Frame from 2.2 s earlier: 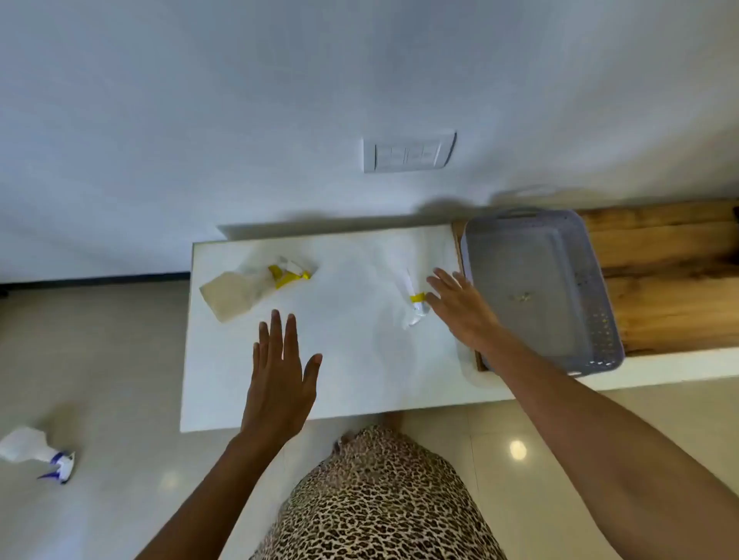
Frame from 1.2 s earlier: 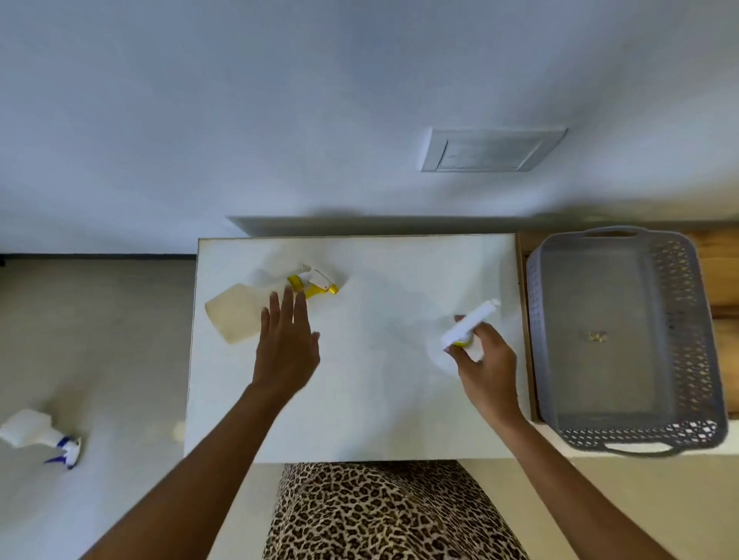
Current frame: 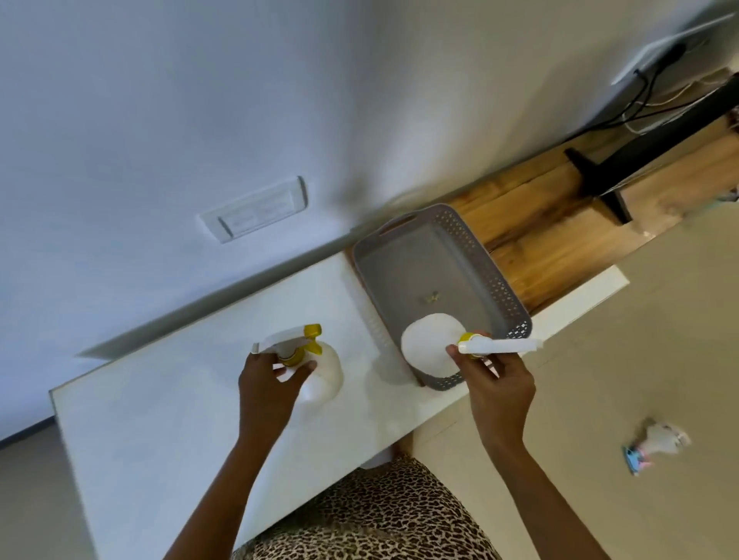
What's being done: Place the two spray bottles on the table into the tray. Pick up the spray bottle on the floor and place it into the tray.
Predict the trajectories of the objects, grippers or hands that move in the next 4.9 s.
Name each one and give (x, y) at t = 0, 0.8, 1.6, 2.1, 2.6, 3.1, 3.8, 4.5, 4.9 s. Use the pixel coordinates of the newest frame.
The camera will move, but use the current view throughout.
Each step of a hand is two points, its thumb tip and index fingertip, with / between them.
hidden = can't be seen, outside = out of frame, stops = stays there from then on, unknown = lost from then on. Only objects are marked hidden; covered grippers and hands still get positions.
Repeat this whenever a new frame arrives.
white spray bottle with yellow collar: (442, 344) (504, 314) (502, 316) stops
cream spray bottle with yellow nozzle and trigger: (312, 368) (458, 336) (453, 342) stops
spray bottle with light blue and pink head: (658, 442) (658, 442) (658, 442) (658, 442) (658, 442) (658, 442) (660, 442) (694, 447) outside
left hand: (312, 364)/(296, 349) (468, 337)/(443, 323) (475, 360)/(441, 336) (497, 419)/(459, 383) (731, 493)/(710, 433) outside (646, 427)/(640, 407) (661, 422)/(652, 403) outside
right hand: (451, 351)/(470, 335) (509, 315)/(520, 302) (504, 330)/(524, 309) (570, 394)/(578, 375) outside outside (669, 469)/(657, 456) (688, 439)/(677, 432) outside

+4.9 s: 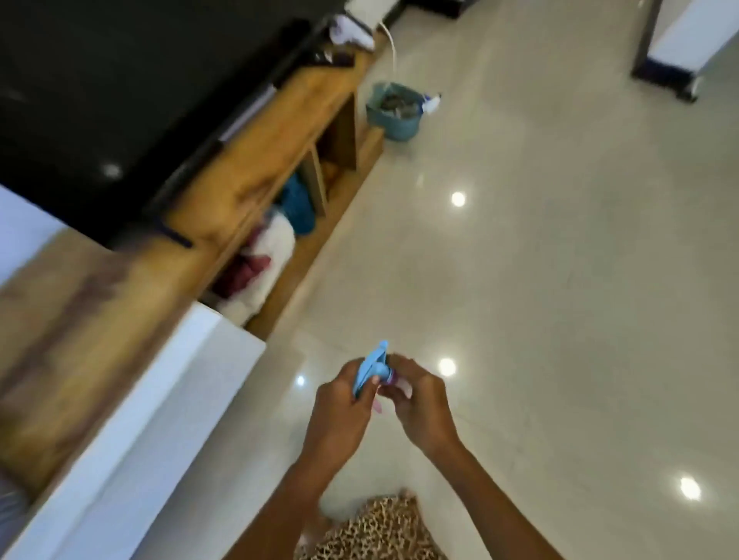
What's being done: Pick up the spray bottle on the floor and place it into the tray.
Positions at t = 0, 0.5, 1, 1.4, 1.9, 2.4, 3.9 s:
spray bottle with light blue and pink head: (381, 375) outside outside outside outside outside hidden
left hand: (376, 377)/(375, 359) outside unknown
right hand: (383, 390)/(373, 367) outside unknown

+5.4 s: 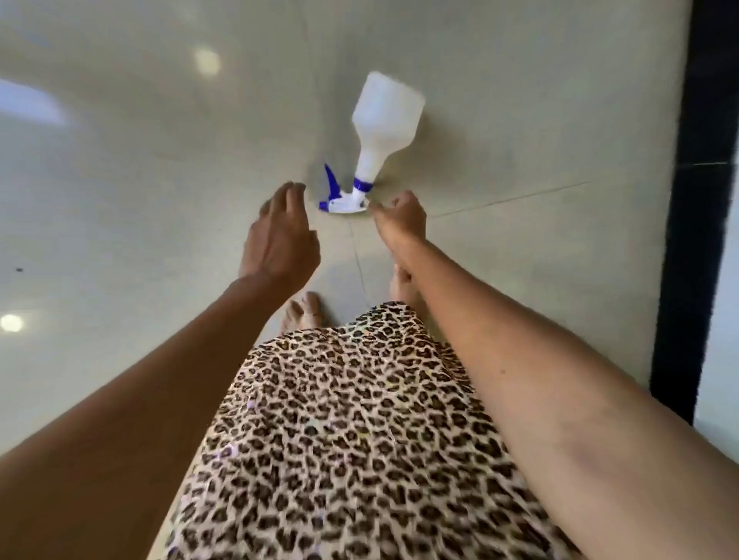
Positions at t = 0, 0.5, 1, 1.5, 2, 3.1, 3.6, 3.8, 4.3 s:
white spray bottle with indigo collar and trigger: (381, 130) (384, 120) hidden hidden hidden outside outside outside outside
left hand: (305, 234)/(298, 187) (297, 236)/(280, 186) unknown
right hand: (362, 202)/(382, 206) (360, 173)/(377, 187) unknown

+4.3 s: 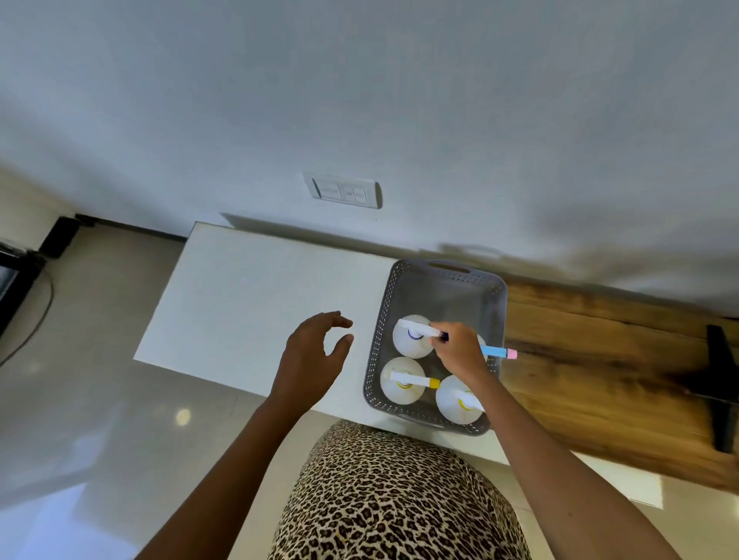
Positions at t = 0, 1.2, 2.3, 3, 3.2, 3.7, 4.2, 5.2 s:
white spray bottle with indigo collar and trigger: (413, 336) (344, 465) stops
left hand: (349, 335)/(349, 319) outside outside outside outside outside outside outside
right hand: (434, 339)/(429, 327) outside outside outside outside outside outside outside

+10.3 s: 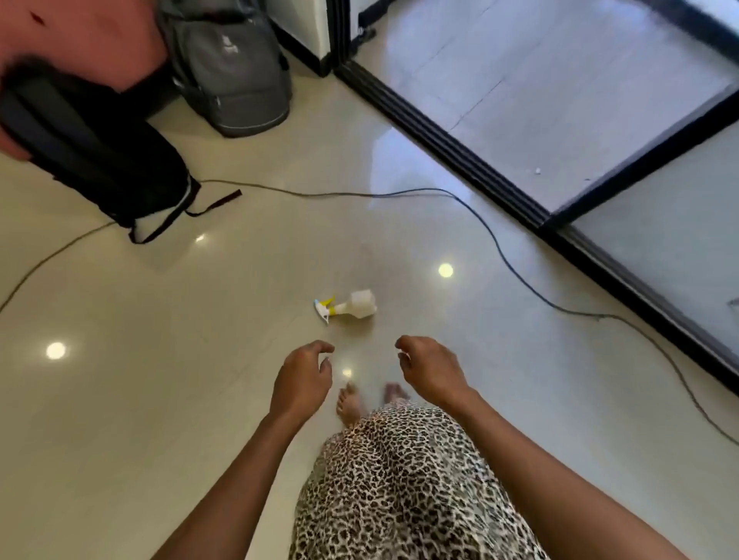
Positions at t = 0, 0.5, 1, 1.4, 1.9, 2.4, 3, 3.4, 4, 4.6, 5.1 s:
cream spray bottle with yellow trigger and blue tip: (350, 306) (350, 306) (358, 302) (352, 288) (382, 263) outside hidden hidden hidden hidden hidden
left hand: (324, 353)/(329, 341) (325, 323)/(321, 315) (320, 324)/(317, 319) (329, 286)/(317, 282) (374, 243)/(380, 230) outside unknown
right hand: (400, 350)/(396, 340) (348, 316)/(343, 306) (349, 306)/(344, 301) (348, 299)/(340, 281) (377, 264)/(411, 239) outside unknown

